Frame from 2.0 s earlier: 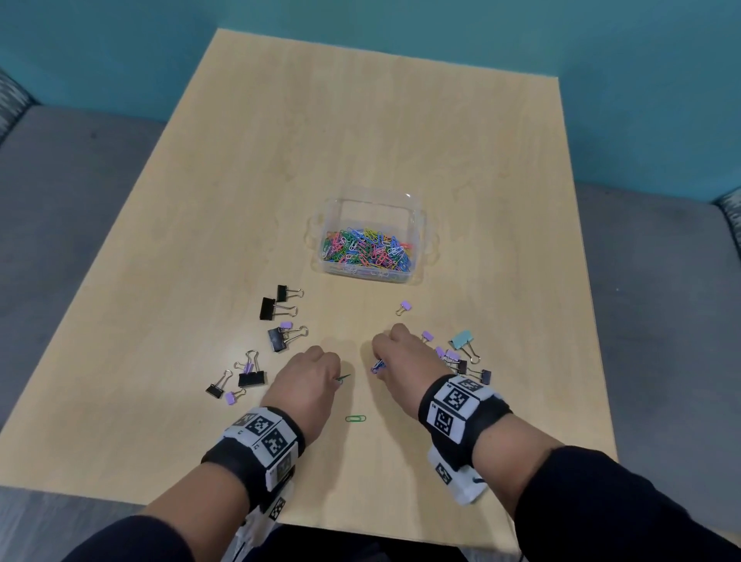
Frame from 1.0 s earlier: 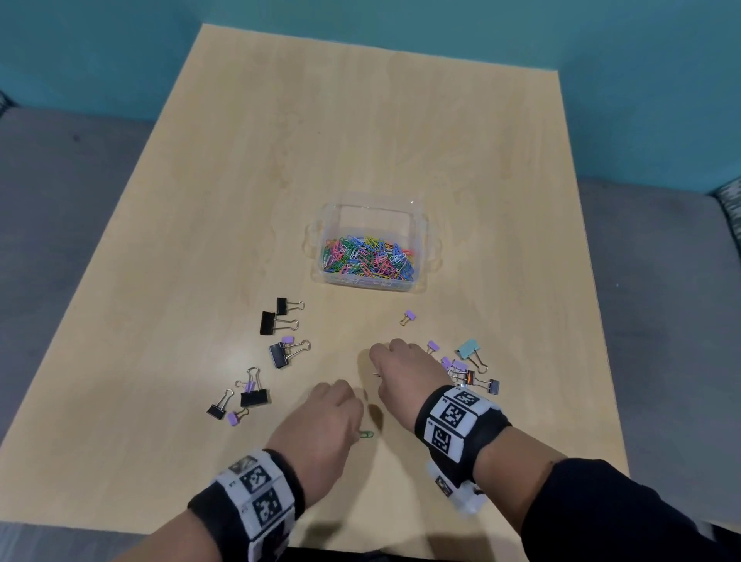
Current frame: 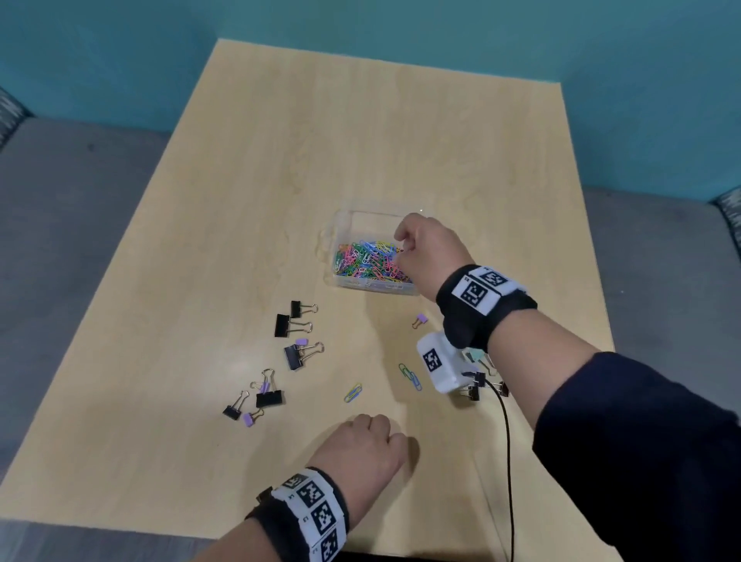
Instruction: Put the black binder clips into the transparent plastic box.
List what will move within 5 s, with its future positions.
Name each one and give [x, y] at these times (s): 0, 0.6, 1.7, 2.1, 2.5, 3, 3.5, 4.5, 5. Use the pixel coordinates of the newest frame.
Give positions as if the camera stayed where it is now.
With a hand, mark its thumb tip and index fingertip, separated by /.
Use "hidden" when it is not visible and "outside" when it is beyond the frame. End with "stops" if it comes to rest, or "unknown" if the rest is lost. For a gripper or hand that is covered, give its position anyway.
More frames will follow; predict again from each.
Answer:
medium black binder clip: [300, 309] [300, 309] [300, 309] [300, 309] [300, 309] hidden hidden [301, 328] [296, 319]
teal binder clip: [476, 356] [476, 356] [476, 356] [476, 356] [476, 356] [476, 356] [476, 356] [489, 314] [496, 294]
blue and yellow paper clips: [353, 394] [353, 394] [363, 390] [356, 367] [361, 370] hidden hidden hidden hidden
green and blue paper clips: [410, 377] [407, 372] [402, 376] [418, 324] hidden hidden hidden hidden hidden
left hand: [342, 499]/[370, 472] [353, 259]/[353, 252] [337, 392]/[355, 386] [339, 360]/[351, 351] [343, 363]/[354, 361] [357, 298]/[359, 297] [307, 308]/[293, 289] [299, 335]/[301, 316] [303, 328]/[297, 318]
right hand: [406, 256]/[398, 245] [409, 378]/[415, 370] [429, 386]/[411, 374] [434, 331]/[421, 325] [514, 299]/[495, 292] [509, 395]/[517, 391] [494, 334]/[491, 330] [518, 350]/[484, 326] [514, 286]/[494, 288]

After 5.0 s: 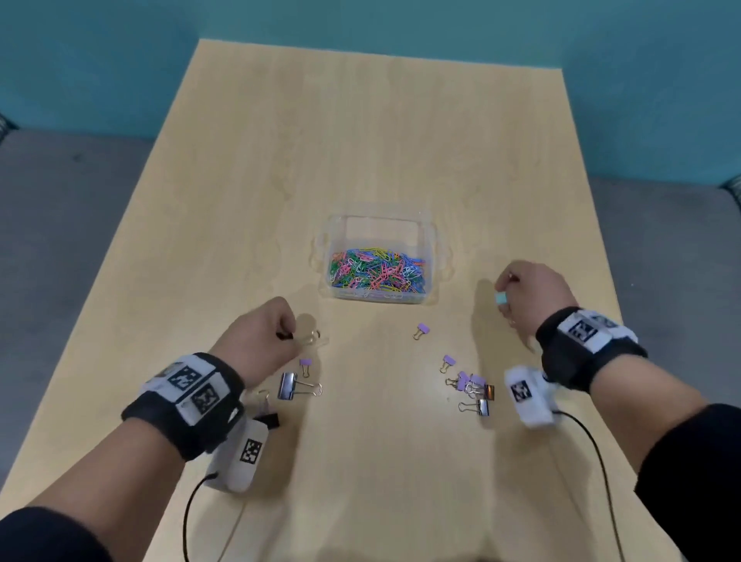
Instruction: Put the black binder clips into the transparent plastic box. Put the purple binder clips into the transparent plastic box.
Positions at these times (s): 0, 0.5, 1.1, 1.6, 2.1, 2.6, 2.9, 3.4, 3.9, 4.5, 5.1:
large black binder clip: [291, 386] [291, 386] [291, 386] [291, 386] [291, 386] [291, 386] [291, 386] [291, 386] [291, 386] [343, 349] hidden
medium black binder clip: [269, 421] [269, 421] [269, 421] [285, 405] [311, 397] [311, 397] [311, 397] [311, 397] [311, 397] hidden hidden
small black binder clip: [227, 435] [227, 435] hidden hidden [257, 396] hidden hidden hidden [339, 225] stops
small black binder clip: [489, 392] [489, 392] [480, 390] [473, 389] [478, 395] [467, 383] [491, 377] [452, 265] hidden hidden hidden
teal binder clip: [501, 299] [450, 263] [395, 225] stops
purple binder clip: [261, 407] [261, 407] [261, 407] [284, 386] [298, 386] stops
purple binder clip: [255, 444] [255, 444] [255, 444] [255, 444] [255, 444] [276, 428] [287, 419] hidden hidden hidden hidden
purple binder clip: [477, 380] [477, 380] [477, 380] [477, 380] [477, 380] [477, 380] [477, 380] [477, 380] [477, 380] [471, 355] hidden
left hand: [297, 346]/[290, 335] [361, 219]/[365, 204] [273, 465]/[253, 400] [283, 411]/[278, 402] [256, 409]/[260, 409] [308, 409]/[291, 410] [282, 415]/[288, 416] [294, 300]/[308, 298] [311, 307]/[294, 302] [332, 350]/[325, 349] [354, 388]/[331, 371]
right hand: [521, 291]/[499, 293] [406, 206]/[398, 194] [473, 419]/[468, 382] [474, 391]/[481, 390] [517, 395]/[498, 380] [470, 385]/[474, 379] [485, 384]/[489, 383] [452, 267]/[446, 273] [465, 319]/[446, 314] [478, 361]/[466, 355] [447, 359]/[455, 353]

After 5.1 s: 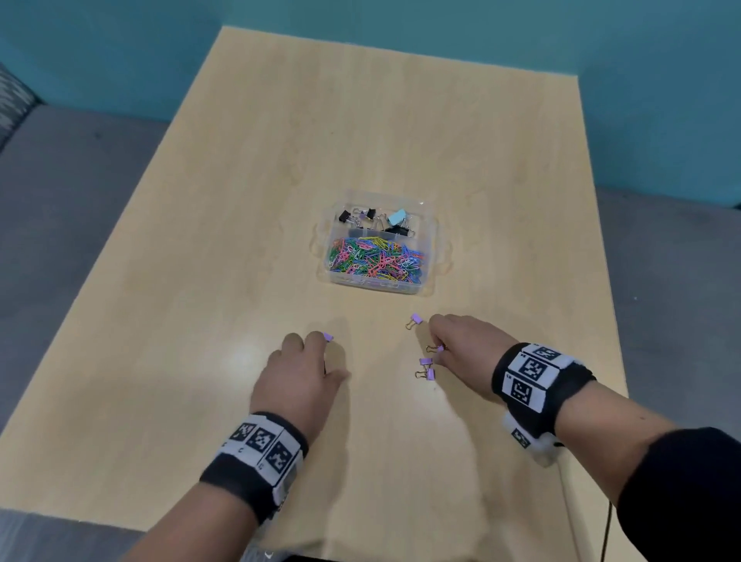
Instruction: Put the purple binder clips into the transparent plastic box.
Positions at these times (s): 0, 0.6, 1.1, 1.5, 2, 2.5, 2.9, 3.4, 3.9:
purple binder clip: [425, 362] [425, 362] [425, 362] [425, 362] [425, 362] [425, 362] [425, 362] [425, 362] [413, 370]
left hand: [343, 370]/[322, 353] [357, 213]/[345, 198] [341, 219]/[328, 219] [308, 356]/[315, 349] [313, 330]/[322, 326] [329, 337]/[342, 330] [343, 249]/[351, 249] [421, 244]/[411, 248] [405, 366]/[410, 359]
right hand: [437, 350]/[445, 345] [423, 300]/[435, 307] [429, 306]/[427, 302] [422, 319]/[431, 311] [427, 332]/[440, 326] [409, 215]/[423, 208] [439, 290]/[442, 287] [436, 373]/[424, 365] [422, 371]/[417, 367]

